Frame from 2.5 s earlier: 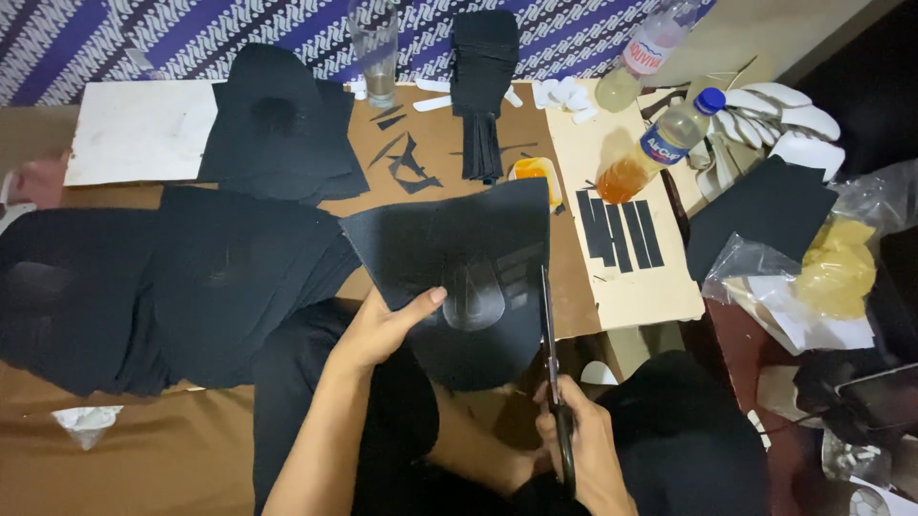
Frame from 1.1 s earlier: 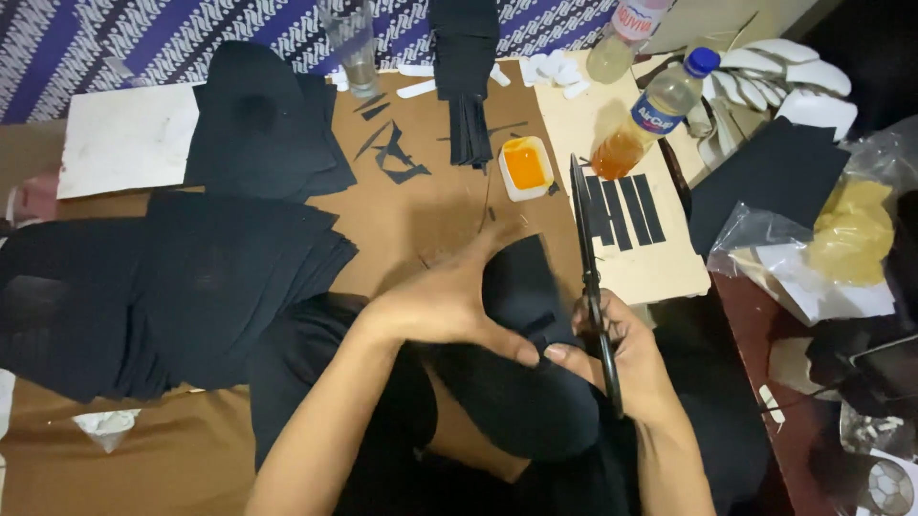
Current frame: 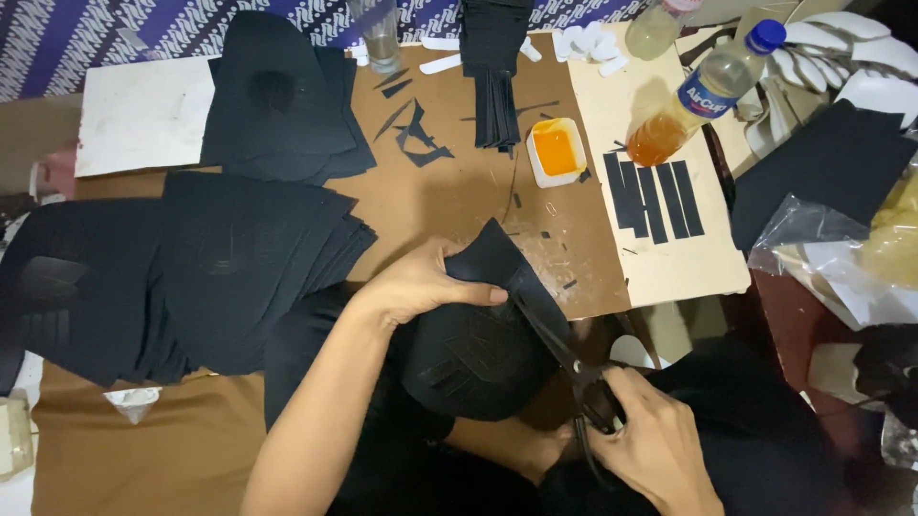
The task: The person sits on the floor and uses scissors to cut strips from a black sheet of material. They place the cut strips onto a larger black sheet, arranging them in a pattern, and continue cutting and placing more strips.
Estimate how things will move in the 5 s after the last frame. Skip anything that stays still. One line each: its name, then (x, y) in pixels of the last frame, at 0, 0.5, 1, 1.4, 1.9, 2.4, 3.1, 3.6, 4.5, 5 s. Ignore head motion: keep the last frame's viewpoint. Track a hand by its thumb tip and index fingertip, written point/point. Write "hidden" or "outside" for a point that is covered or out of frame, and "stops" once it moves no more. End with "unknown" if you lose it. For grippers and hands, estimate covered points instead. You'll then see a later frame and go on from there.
large black scissors: (578, 373) (586, 380) (575, 382) (575, 390) (608, 399) (587, 257) (567, 235) hidden hidden hidden
black rounded fabric panel with strips: (480, 333) (485, 330) (481, 347) (488, 349) (498, 342) (489, 303) (487, 301) (531, 241) (535, 238) (531, 234)
left hand: (504, 297)/(491, 292) (496, 289)/(493, 283) (503, 313)/(493, 303) (505, 314)/(490, 301) (506, 306)/(502, 282) (490, 256)/(485, 256) (511, 261)/(492, 258) (421, 205)/(433, 182) (489, 220)/(490, 227) (477, 208)/(475, 243)
right hand: (593, 420)/(605, 394) (586, 419)/(604, 395) (591, 431)/(593, 413) (577, 425)/(569, 414) (603, 420)/(593, 393) (593, 290)/(615, 268) (525, 298)/(530, 269) (595, 241)/(600, 232) (584, 228)/(590, 217) (574, 228)/(586, 213)

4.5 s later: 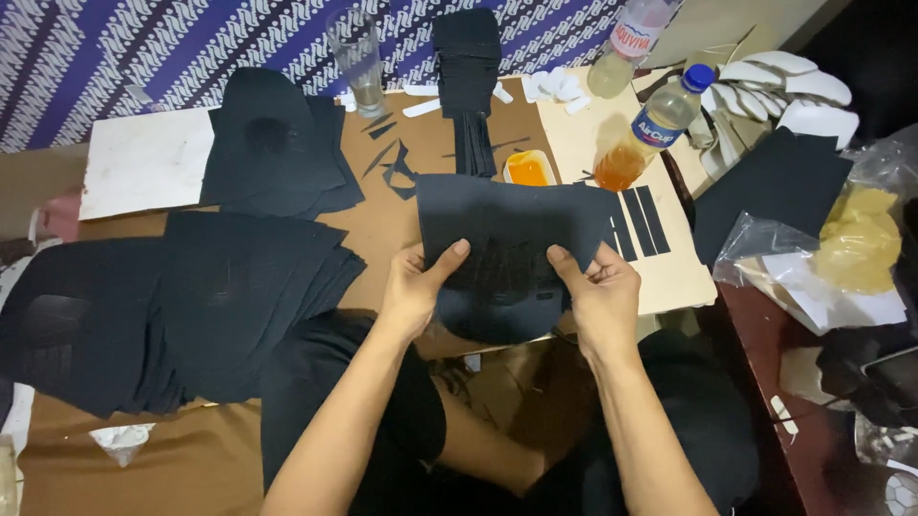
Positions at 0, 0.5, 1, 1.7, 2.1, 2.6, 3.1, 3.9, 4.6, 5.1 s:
black rounded fabric panel with strips: (509, 255) (505, 252) (505, 256) (494, 261) (500, 253) (495, 260) (491, 250) (489, 262) (490, 276) (495, 259)
left hand: (468, 241)/(470, 248) (457, 230)/(456, 262) (479, 243)/(468, 252) (467, 244)/(464, 239) (472, 252)/(465, 250) (471, 253)/(465, 255) (475, 273)/(465, 229) (461, 227)/(460, 238) (494, 247)/(461, 227) (478, 266)/(458, 225)
right hand: (551, 244)/(556, 234) (542, 244)/(553, 231) (530, 264)/(542, 251) (533, 263)/(544, 246) (538, 241)/(550, 227) (525, 246)/(542, 230) (519, 275)/(536, 234) (523, 255)/(534, 227) (493, 254)/(520, 232) (487, 275)/(529, 228)

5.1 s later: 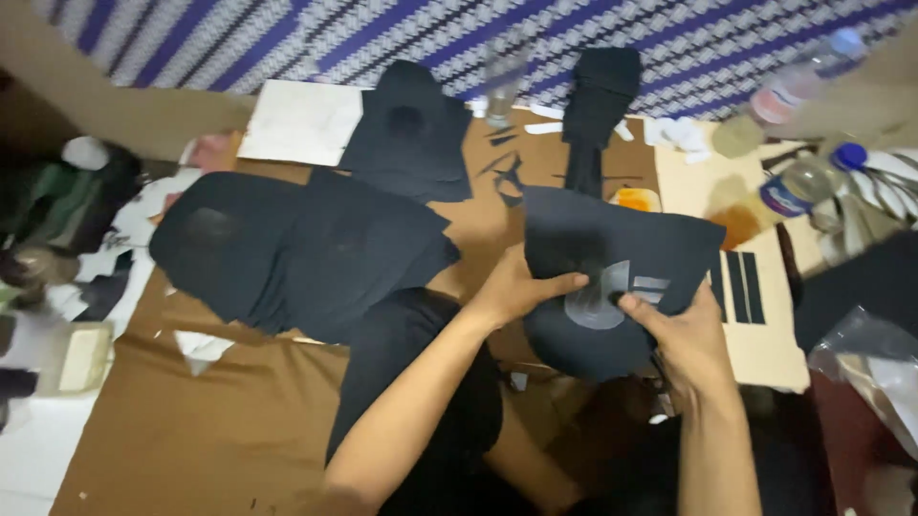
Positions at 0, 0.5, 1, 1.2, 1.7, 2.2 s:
black rounded fabric panel with strips: (610, 280) (560, 262) (518, 265) (454, 273) (233, 228) (228, 233)
left hand: (597, 280)/(578, 241) (516, 308)/(508, 270) (486, 381)/(495, 357) (423, 306)/(421, 273) (176, 233)/(146, 223) (180, 245)/(117, 233)
right hand: (601, 292)/(648, 261) (563, 297)/(625, 246) (513, 309)/(598, 280) (467, 347)/(492, 336) (496, 317)/(508, 305) (510, 317)/(511, 313)

